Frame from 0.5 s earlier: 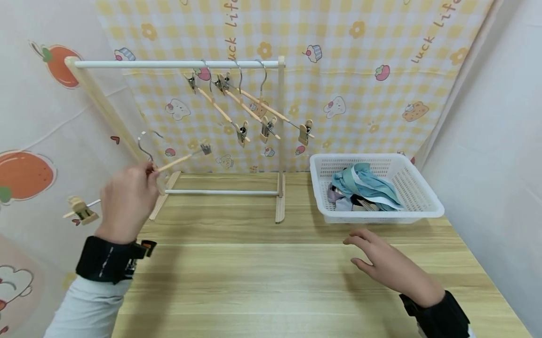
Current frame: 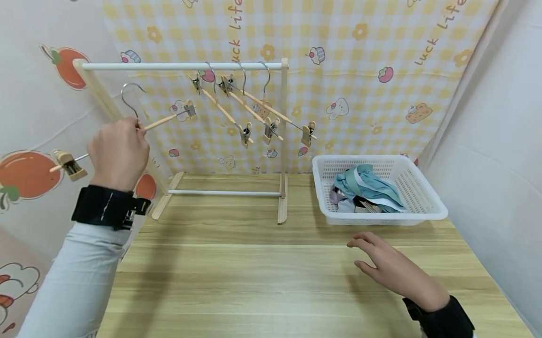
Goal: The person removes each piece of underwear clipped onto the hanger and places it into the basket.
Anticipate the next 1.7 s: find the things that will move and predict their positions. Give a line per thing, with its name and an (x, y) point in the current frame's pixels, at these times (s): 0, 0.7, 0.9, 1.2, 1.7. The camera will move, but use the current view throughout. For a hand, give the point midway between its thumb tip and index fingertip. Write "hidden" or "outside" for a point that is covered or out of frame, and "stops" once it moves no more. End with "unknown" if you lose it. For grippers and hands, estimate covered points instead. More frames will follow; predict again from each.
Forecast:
wooden clip hanger: (140, 131) (141, 98) (149, 103) (149, 107) (155, 106)
left hand: (133, 127) (130, 103) (137, 108) (139, 114) (146, 105)

